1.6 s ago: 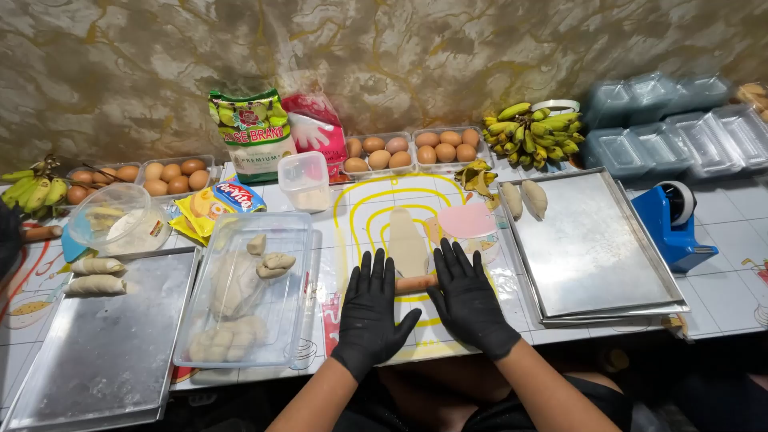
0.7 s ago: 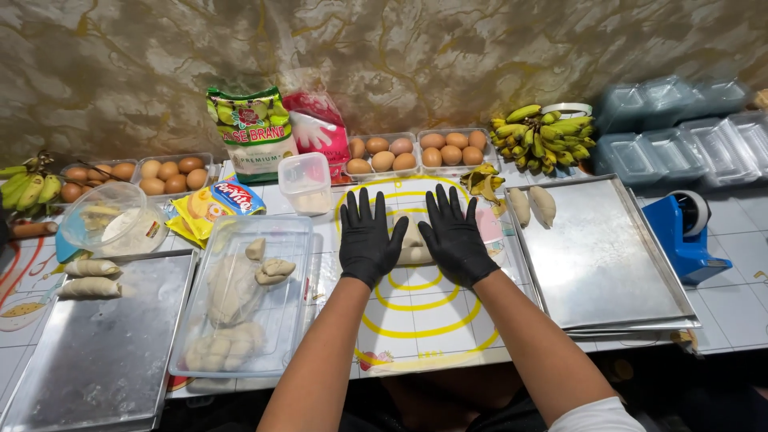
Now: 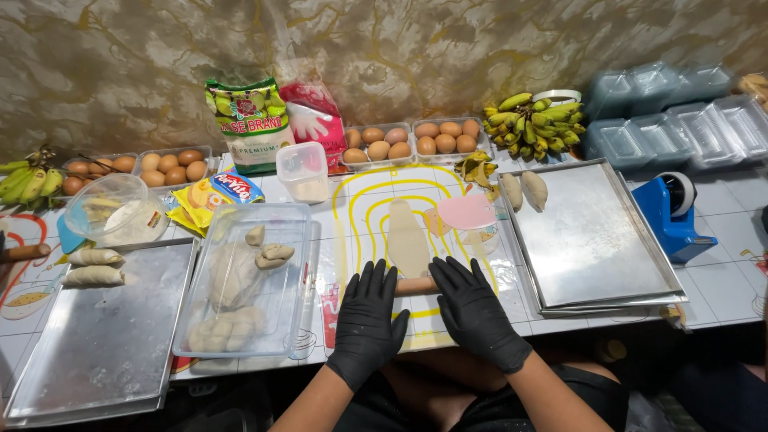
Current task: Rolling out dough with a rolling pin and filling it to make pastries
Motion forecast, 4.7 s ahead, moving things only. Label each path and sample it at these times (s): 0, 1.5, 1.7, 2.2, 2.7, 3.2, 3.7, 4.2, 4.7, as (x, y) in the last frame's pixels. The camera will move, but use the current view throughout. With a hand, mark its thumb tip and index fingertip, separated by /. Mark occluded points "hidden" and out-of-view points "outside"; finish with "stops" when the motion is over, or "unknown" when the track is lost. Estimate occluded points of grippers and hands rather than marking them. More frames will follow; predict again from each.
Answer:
wooden rolling pin: (414, 286) (399, 235) (403, 246) (406, 281) (405, 243) (406, 245) (408, 279) (407, 234) (411, 272)
left hand: (406, 312)/(395, 269) (375, 207)/(372, 181) (386, 223)/(365, 199) (405, 316)/(380, 265) (394, 220)/(372, 192) (396, 225)/(367, 200) (409, 307)/(384, 260) (398, 205)/(373, 179) (416, 292)/(382, 247)
right hand: (443, 299)/(430, 266) (413, 210)/(415, 176) (414, 228)/(417, 196) (431, 310)/(430, 263) (411, 221)/(422, 190) (411, 226)/(421, 195) (425, 302)/(433, 257) (411, 199)/(424, 173) (424, 293)/(435, 248)

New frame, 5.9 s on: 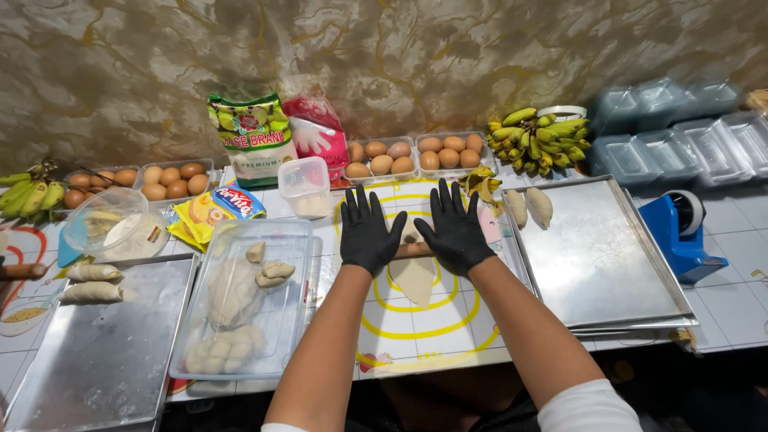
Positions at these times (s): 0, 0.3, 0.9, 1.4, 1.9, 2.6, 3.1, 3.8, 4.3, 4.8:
wooden rolling pin: (412, 250) (417, 279) (416, 279) (414, 279) (411, 277) (413, 298) (411, 319) (460, 235) (463, 233) (453, 237)
left hand: (408, 216)/(373, 194) (423, 287)/(382, 251) (418, 297)/(389, 252) (416, 297)/(388, 248) (417, 270)/(381, 239) (415, 319)/(390, 271) (408, 353)/(383, 296) (435, 306)/(416, 263) (435, 311)/(417, 264) (438, 266)/(409, 231)
right hand: (414, 224)/(433, 193) (428, 293)/(440, 249) (430, 291)/(438, 250) (433, 288)/(437, 245) (425, 272)/(435, 236) (434, 326)/(435, 275) (443, 322)/(428, 304) (479, 266)/(481, 246) (479, 264)/(486, 248) (471, 266)/(473, 246)

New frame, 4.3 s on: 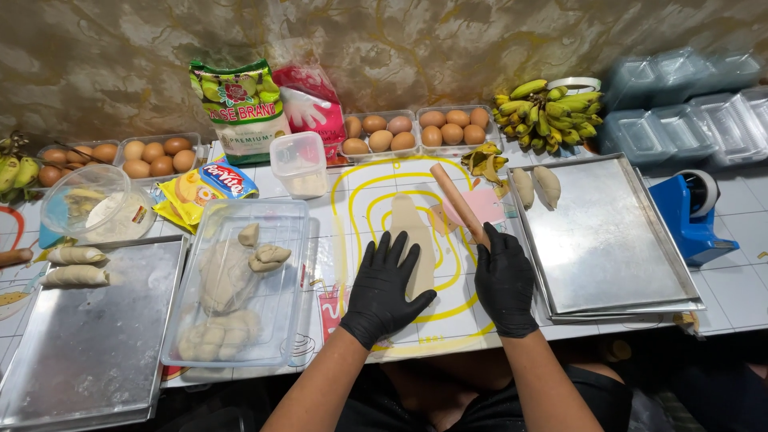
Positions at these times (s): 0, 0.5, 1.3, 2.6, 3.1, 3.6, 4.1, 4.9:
wooden rolling pin: (466, 214) (453, 220) (400, 200) (400, 184) (434, 212) stops
pink dough scraper: (479, 208) (479, 208) (479, 208) (479, 208) (479, 208) (479, 208) (457, 203) (440, 209)
left hand: (435, 294)/(417, 245) (439, 247)/(408, 210) (393, 208)/(379, 185) (393, 215)/(399, 210) (413, 218)/(404, 191) (409, 217)/(398, 189) (433, 243)/(421, 217) (393, 211)/(394, 194)
right hand: (481, 246)/(488, 228) (472, 247)/(475, 227) (425, 204)/(423, 191) (411, 194)/(411, 184) (455, 237)/(458, 215) (472, 216)/(472, 194) (463, 230)/(475, 192) (466, 225)/(472, 218)

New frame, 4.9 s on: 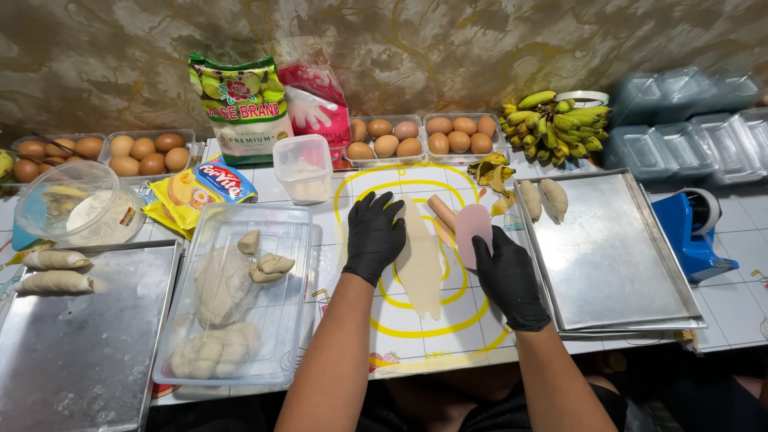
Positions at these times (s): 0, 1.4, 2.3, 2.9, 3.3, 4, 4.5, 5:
pink dough scraper: (473, 234) (413, 198) (404, 201) (409, 212) (411, 220) (412, 248) (418, 272) (429, 310)
right hand: (478, 240)/(483, 232) (434, 209)/(441, 175) (426, 211)/(427, 175) (433, 220)/(440, 185) (432, 228)/(442, 202) (436, 258)/(442, 236) (445, 283)/(455, 248) (452, 325)/(457, 280)

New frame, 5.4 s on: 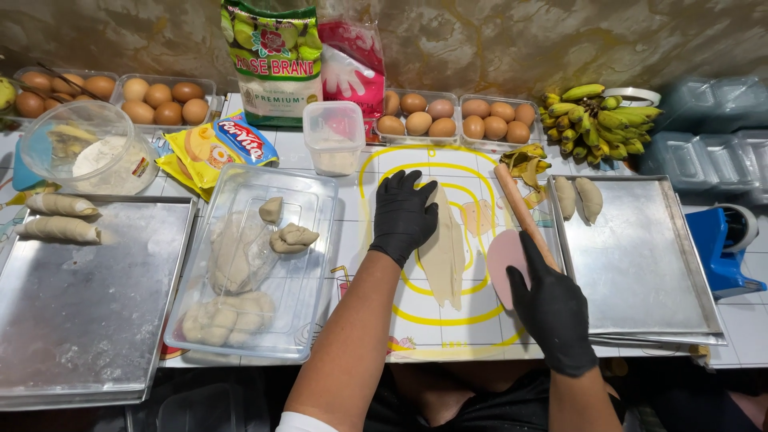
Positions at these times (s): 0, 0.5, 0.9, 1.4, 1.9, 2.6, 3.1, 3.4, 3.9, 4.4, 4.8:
pink dough scraper: (506, 266) hidden hidden hidden hidden (533, 246) stops
small dough trimming: (460, 244) (469, 215) (468, 215) (464, 230) (464, 238) (495, 213) (455, 202) (400, 189) (400, 192) (418, 196) (442, 207)
left hand: (434, 204)/(434, 184) (436, 206)/(435, 180) (437, 205)/(434, 180) (436, 205)/(434, 181) (436, 205)/(433, 181) (481, 209)/(487, 207) (452, 188)/(453, 175) (397, 167)/(406, 162) (401, 168)/(406, 167) (413, 186)/(419, 162) (423, 174)/(453, 171)
right hand: (511, 274)/(523, 237) (467, 231)/(460, 197) (468, 227)/(455, 187) (471, 233)/(459, 197) (462, 252)/(457, 240) (503, 210)/(511, 193) (467, 213)/(464, 202) (463, 211)/(461, 192) (446, 197)/(449, 191) (462, 196)/(460, 189) (437, 218)/(433, 201)

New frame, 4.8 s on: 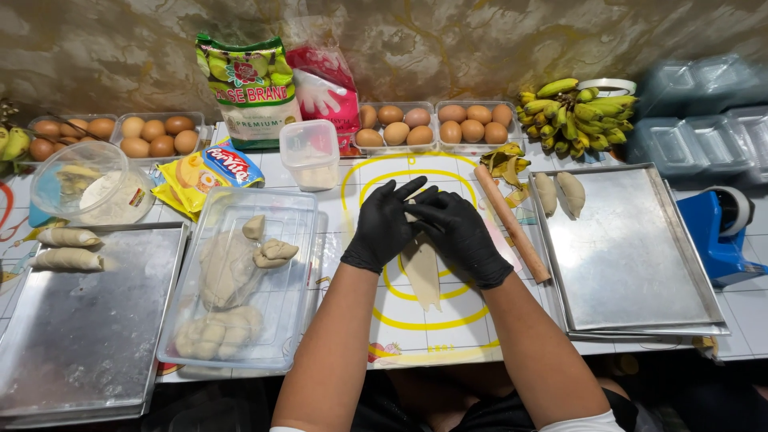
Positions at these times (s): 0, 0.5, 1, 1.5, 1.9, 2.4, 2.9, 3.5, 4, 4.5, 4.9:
small dough trimming: (412, 212) (429, 201) (425, 199) (430, 202) (426, 199) (411, 197) (395, 192) (377, 188) hidden hidden hidden
left hand: (394, 182)/(426, 176) (423, 190)/(436, 192) (427, 197)/(422, 184) (435, 200)/(434, 192) (427, 196)/(435, 192) (427, 195)/(429, 202) (370, 172)/(383, 184) (364, 172)/(384, 186) (394, 183)/(395, 170) (367, 169)/(381, 210) (375, 175)/(380, 176)
right hand: (409, 224)/(403, 208) (433, 202)/(432, 189) (430, 213)/(427, 179) (428, 212)/(433, 201) (426, 207)/(419, 186) (423, 215)/(418, 182) (440, 208)/(435, 189) (424, 252)/(422, 244) (432, 220)/(428, 212) (441, 217)/(434, 206) (454, 210)/(453, 196)

